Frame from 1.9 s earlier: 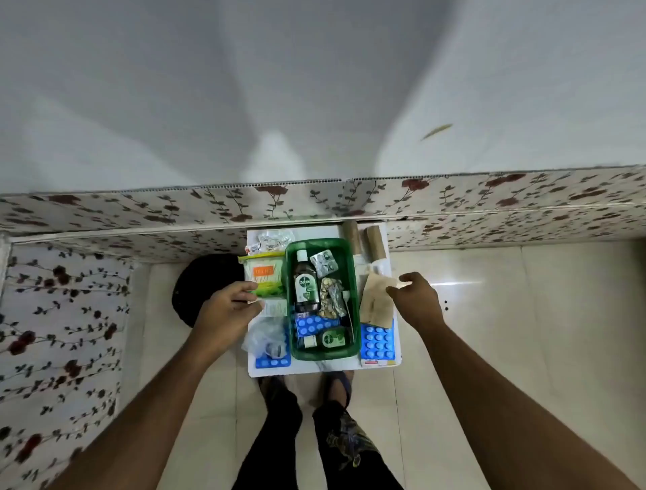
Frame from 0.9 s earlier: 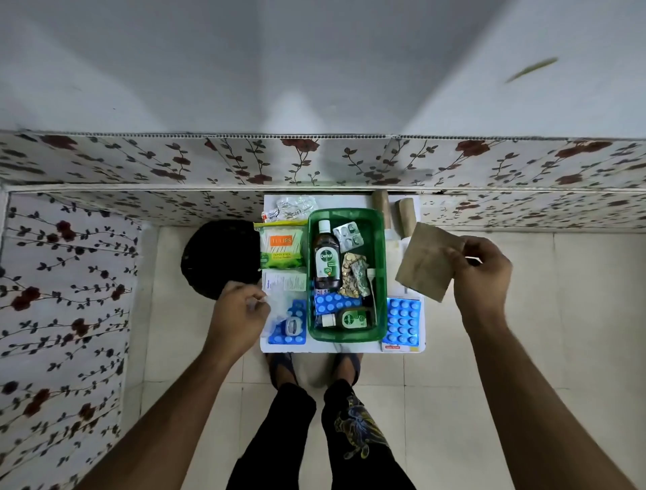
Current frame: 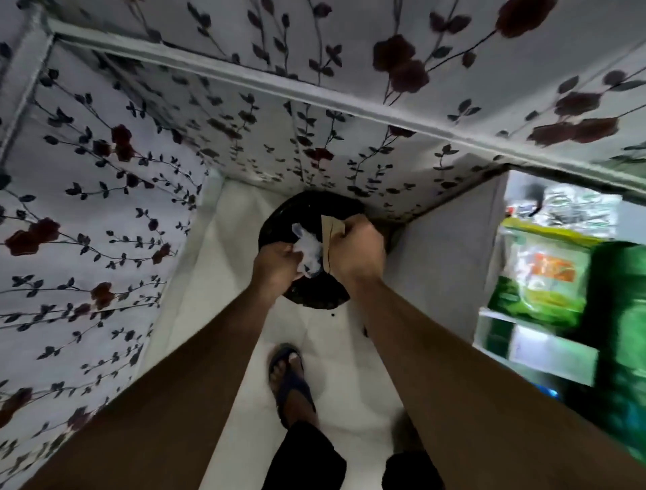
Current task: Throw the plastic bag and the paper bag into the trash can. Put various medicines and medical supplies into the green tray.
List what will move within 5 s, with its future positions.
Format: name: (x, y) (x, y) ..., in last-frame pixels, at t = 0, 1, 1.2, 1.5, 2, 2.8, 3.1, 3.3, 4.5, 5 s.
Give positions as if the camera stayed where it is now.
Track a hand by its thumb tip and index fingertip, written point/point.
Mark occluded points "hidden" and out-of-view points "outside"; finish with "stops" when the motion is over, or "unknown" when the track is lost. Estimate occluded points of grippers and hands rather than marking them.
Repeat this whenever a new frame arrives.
brown paper bag: (331, 240) (314, 254) stops
white and green medicine box: (540, 351) (540, 351) (540, 351) (541, 352) outside outside outside stops
small blue-capped jar: (522, 438) (522, 438) (522, 438) (522, 438) (522, 438) (522, 438) (522, 438) (522, 438) (522, 433) (581, 433)
left hand: (300, 253)/(304, 257) (540, 378)/(545, 328) (543, 385)/(543, 325) (529, 382)/(540, 333) outside outside outside (609, 293)/(642, 291) (545, 459)/(546, 422) (630, 456)/(623, 401)
right hand: (343, 233)/(343, 229) outside outside outside outside outside outside outside outside outside

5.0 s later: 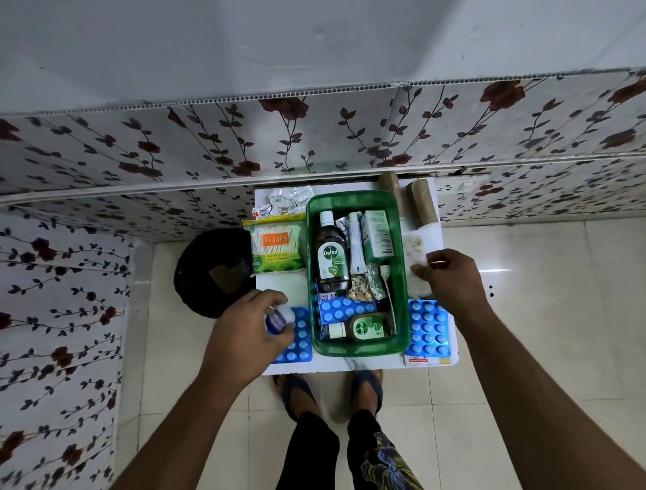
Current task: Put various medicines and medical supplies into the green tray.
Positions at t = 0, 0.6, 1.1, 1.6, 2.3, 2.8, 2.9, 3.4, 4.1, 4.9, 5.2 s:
small blue-capped jar: (280, 318) hidden hidden (347, 218) stops
white gauze roll: (416, 265) (433, 252) (341, 243) (323, 241) stops
blue pill blister pack: (295, 336) (295, 336) (295, 336) (295, 336) (288, 332) (285, 332) (279, 331) (369, 303) (334, 307) hidden hidden
blue pill blister pack: (428, 328) (428, 328) (428, 328) (428, 328) (426, 325) (427, 325) (429, 325) (464, 305) (379, 310) (332, 297) (332, 297)
left hand: (291, 319)/(285, 294) (362, 221)/(349, 218) (260, 235)/(266, 224) (256, 280)/(262, 270) (292, 329)/(266, 310) (283, 328)/(269, 316) (278, 326)/(268, 313) (357, 293)/(361, 275) (308, 260)/(316, 237) (264, 269)/(255, 252) (284, 244)/(258, 241)
right hand: (413, 264)/(425, 259) (437, 253)/(446, 250) (348, 240)/(353, 234) (333, 234)/(341, 232) (427, 328)/(449, 309) (427, 327)/(448, 303) (428, 326)/(451, 303) (461, 305)/(485, 287) (378, 310)/(399, 281) (369, 268)/(376, 264) (424, 190)/(437, 192)

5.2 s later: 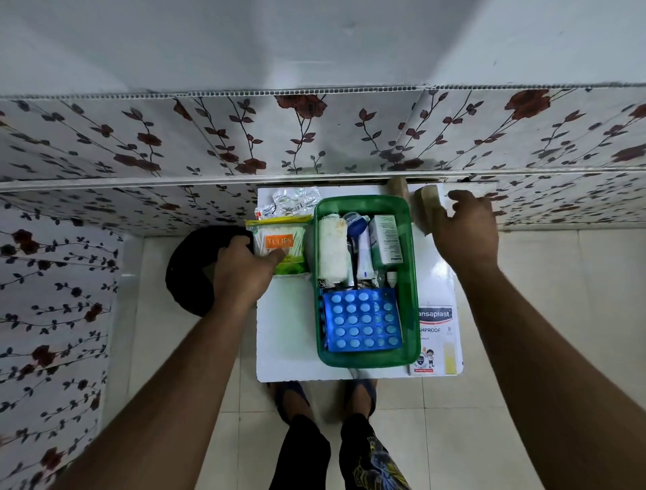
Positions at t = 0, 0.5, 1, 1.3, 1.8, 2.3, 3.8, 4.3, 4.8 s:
Tulips cotton swab packet: (280, 245) (257, 256) (382, 314) (385, 321) (377, 323) stops
brown crepe bandage roll: (431, 206) (439, 212) (460, 237) (445, 245) (368, 249) (374, 255) stops
brown crepe bandage roll: (399, 190) (399, 190) (399, 190) (399, 190) (399, 190) (399, 190) (392, 232) (394, 239) (391, 237)
silver foil pill strips: (290, 203) (290, 203) (290, 203) (290, 203) (290, 203) (294, 208) (337, 241) (342, 248) (341, 247)
left hand: (289, 249)/(261, 245) (264, 259)/(223, 233) (381, 315)/(370, 287) (372, 318)/(367, 295) (298, 266)/(305, 247) (286, 227)/(286, 214) (334, 244)/(320, 210) (338, 258)/(322, 216) (319, 250)/(316, 244)
right hand: (436, 199)/(447, 201) (444, 210)/(442, 224) (471, 233)/(465, 230) (448, 244)/(444, 236) (372, 244)/(382, 252) (429, 192)/(431, 193) (383, 235)/(411, 219) (393, 236)/(420, 243) (383, 245)/(421, 243)

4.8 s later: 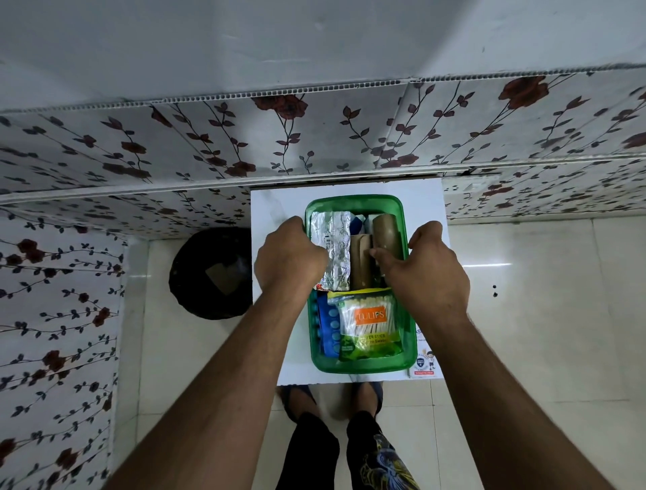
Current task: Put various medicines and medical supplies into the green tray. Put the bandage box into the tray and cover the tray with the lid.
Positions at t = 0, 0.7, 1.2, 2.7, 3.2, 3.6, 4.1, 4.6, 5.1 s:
Tulips cotton swab packet: (367, 323) (367, 323) (367, 323) (367, 323) (367, 323) (367, 323) (367, 323) (425, 323) hidden
brown crepe bandage roll: (361, 262) (361, 262) (361, 262) (361, 262) (361, 262) (361, 262) (361, 262) (414, 255) hidden
brown crepe bandage roll: (385, 237) (388, 242) (388, 242) (388, 242) (388, 242) (388, 242) (388, 242) (438, 244) (396, 242)
silver foil pill strips: (331, 250) (342, 234) (342, 234) (342, 234) (342, 234) (342, 234) (342, 234) (378, 206) hidden
Hansaplast bandage box: (425, 359) (425, 359) (466, 349) (344, 252) (339, 248) (339, 248) (339, 248) (383, 241) hidden
Hansaplast bandage box: hidden hidden (437, 352) (480, 305) (342, 306) (343, 314) (343, 314) (382, 312) hidden
green plastic tray: (360, 284) (360, 284) (360, 284) (360, 284) (360, 284) (360, 284) (359, 282) (407, 284) (363, 274)
green lid with yellow label: hidden hidden hidden hidden hidden hidden hidden (312, 287) (343, 248)
left hand: (310, 253)/(307, 247) (407, 283)/(414, 277) (432, 288)/(443, 278) (339, 265)/(330, 215) (301, 256)/(295, 221) (282, 267)/(287, 246) (299, 289)/(311, 282) (284, 283)/(276, 294) (382, 286)/(357, 281)
right hand: (376, 246)/(416, 242) (451, 326)/(475, 316) (465, 341)/(477, 341) (512, 310)/(505, 302) (354, 309)/(362, 281) (389, 285)/(404, 269) (411, 296)/(414, 312) (456, 302)/(449, 313) (413, 290)/(399, 292)

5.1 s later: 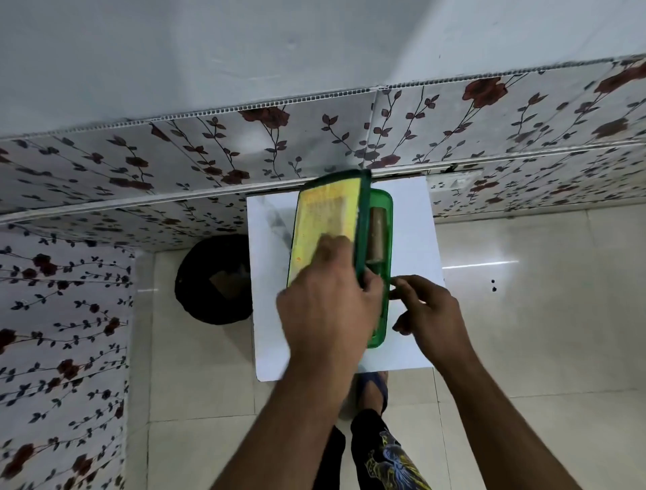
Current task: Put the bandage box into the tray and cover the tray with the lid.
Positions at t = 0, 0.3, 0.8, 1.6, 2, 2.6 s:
green lid with yellow label: (328, 242) (333, 261) (345, 266) (346, 269) stops
left hand: (366, 275)/(343, 272) (364, 267)/(347, 248) (323, 260)/(309, 236) (309, 179)/(322, 185) (308, 181)/(320, 187) (327, 320)/(323, 300)
right hand: (399, 281)/(387, 284) (413, 282)/(401, 275) (379, 271)/(380, 255) (387, 187)/(371, 201) (385, 184)/(370, 195) (368, 325)/(378, 267)

